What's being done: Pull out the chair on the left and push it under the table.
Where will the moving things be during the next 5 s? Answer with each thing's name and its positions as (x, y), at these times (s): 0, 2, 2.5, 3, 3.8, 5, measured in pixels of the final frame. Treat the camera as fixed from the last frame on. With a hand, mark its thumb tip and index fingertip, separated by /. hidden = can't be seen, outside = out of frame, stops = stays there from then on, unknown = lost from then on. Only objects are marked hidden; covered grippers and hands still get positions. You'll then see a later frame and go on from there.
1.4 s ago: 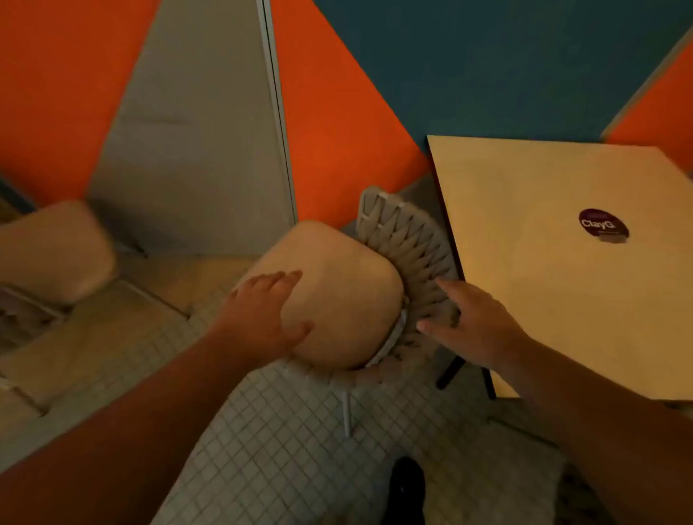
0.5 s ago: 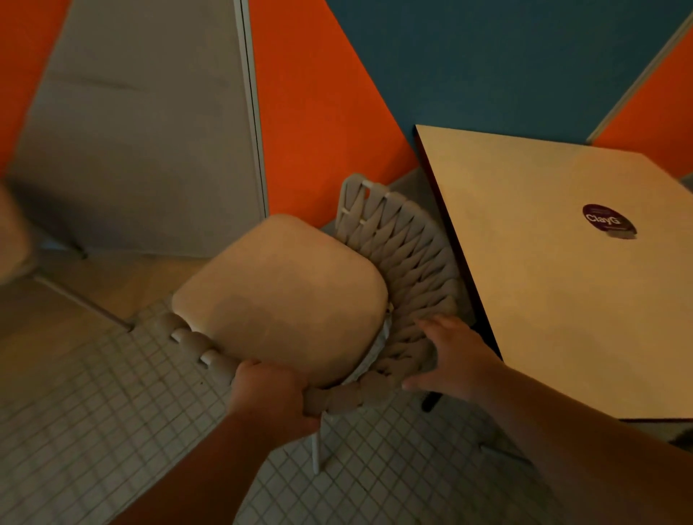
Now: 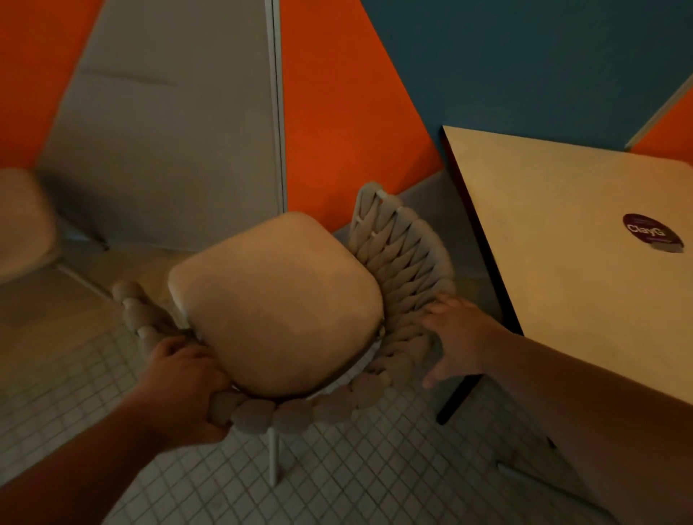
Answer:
beige woven-back chair: (298, 314) (281, 325) (281, 324) (270, 320) (254, 302) (289, 305)
right hand: (422, 389)/(412, 315) (406, 312)/(423, 319) (390, 336)/(405, 332) (369, 370)/(379, 377) (320, 344)/(389, 340) (299, 423)/(344, 387)

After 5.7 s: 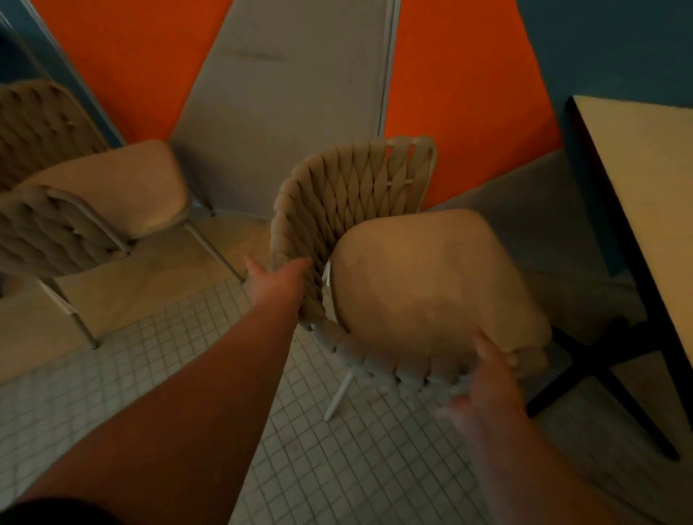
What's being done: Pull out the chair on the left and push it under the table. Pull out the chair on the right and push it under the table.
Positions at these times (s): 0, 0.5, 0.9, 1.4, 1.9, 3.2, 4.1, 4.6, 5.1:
beige woven-back chair: (395, 279) (396, 273) (406, 263) (412, 253) (412, 245) (503, 342) stops
left hand: (307, 259)/(254, 259) (298, 273)/(273, 246) (306, 237)/(295, 218) (332, 226)/(304, 188) (342, 264)/(299, 236) unknown
right hand: (467, 323)/(467, 352) (428, 343)/(434, 339) (421, 321)/(425, 327) (407, 298)/(400, 326) (391, 303)/(409, 304) unknown

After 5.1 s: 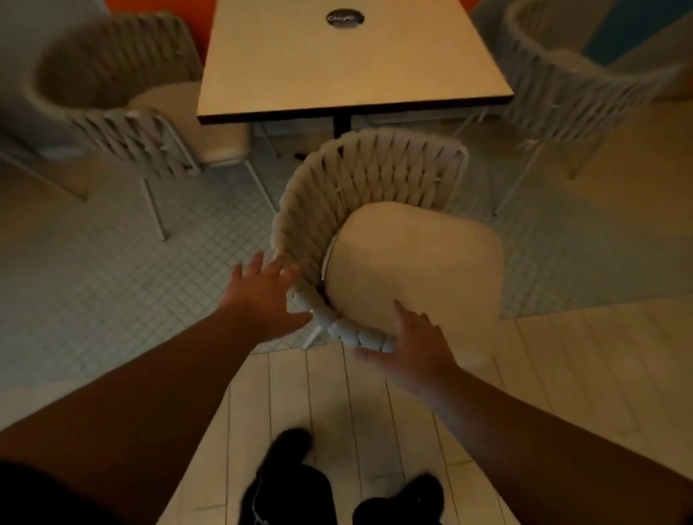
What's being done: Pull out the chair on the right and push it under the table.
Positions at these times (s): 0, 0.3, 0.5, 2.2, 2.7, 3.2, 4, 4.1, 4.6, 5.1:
beige woven-back chair: (384, 254) (389, 258) (391, 260) (421, 285) (418, 279) (416, 273) (407, 268) (404, 266) (405, 267) (410, 268)
left hand: (311, 315)/(298, 256) (297, 327)/(316, 264) (300, 308)/(307, 271) (322, 231)/(276, 216) unknown
right hand: (352, 350)/(396, 300) (327, 340)/(361, 313) (327, 336)/(364, 337) (482, 367)/(484, 336) unknown

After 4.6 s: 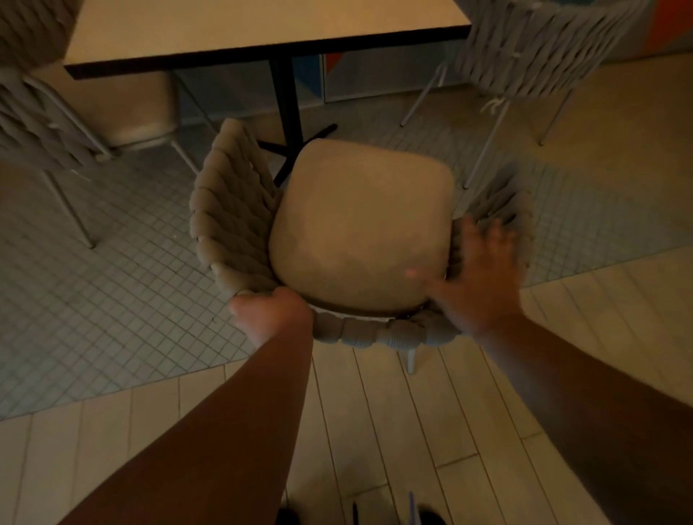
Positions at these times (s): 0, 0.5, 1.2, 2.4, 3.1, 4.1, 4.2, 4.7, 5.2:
beige woven-back chair: (357, 240) (360, 240) (351, 246) (364, 240) (366, 230) (365, 215) stops
left hand: (273, 296)/(258, 296) (318, 304)/(272, 227) (329, 343)/(291, 313) (378, 339)/(325, 337) (271, 296)/(216, 275) (348, 331)/(293, 267) (375, 351)/(302, 271) (586, 268)/(443, 137) outside/(635, 30)
right hand: (405, 266)/(467, 217) (343, 342)/(379, 275) (374, 347)/(421, 331) (426, 343)/(459, 314) (485, 242)/(493, 232) (560, 310)/(578, 222) (630, 329)/(644, 237) outside outside

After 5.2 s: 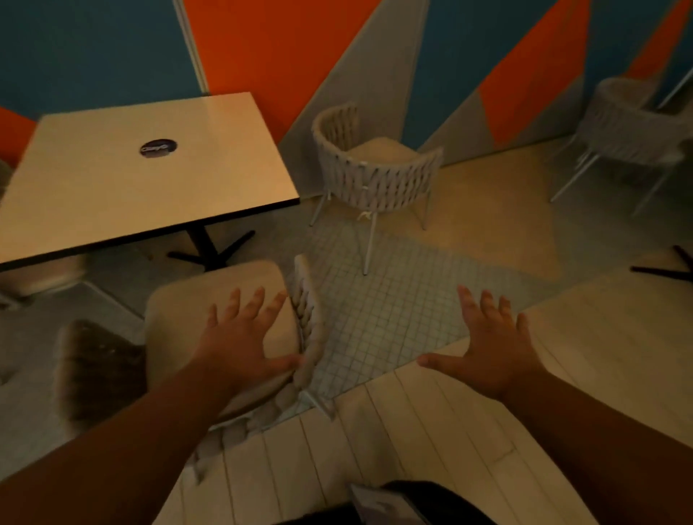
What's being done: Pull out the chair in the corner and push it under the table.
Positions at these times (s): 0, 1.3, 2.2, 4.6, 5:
left hand: (302, 356)/(278, 287) (417, 145)/(388, 122) (369, 156)/(352, 137) unknown
right hand: (422, 355)/(465, 280) (471, 145)/(476, 131) (393, 147)/(403, 151) unknown

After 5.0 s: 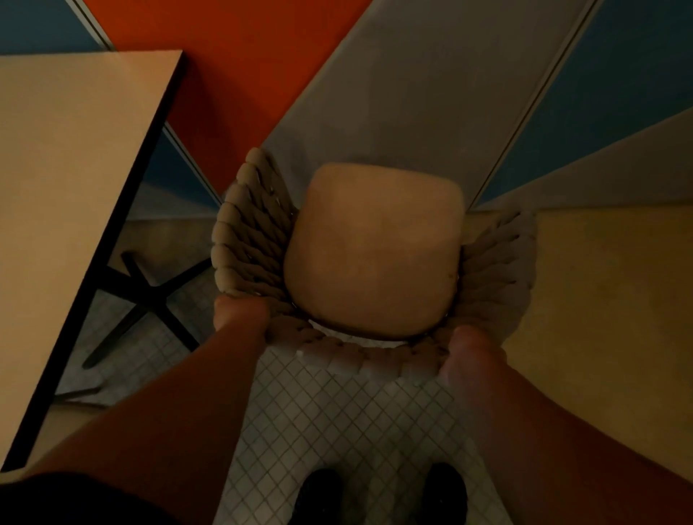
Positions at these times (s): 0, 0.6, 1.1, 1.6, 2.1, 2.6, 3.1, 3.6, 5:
beige woven-back chair: hidden (376, 266) (380, 266) (381, 266) (376, 264) (365, 259) (368, 266) (373, 268) (360, 260)

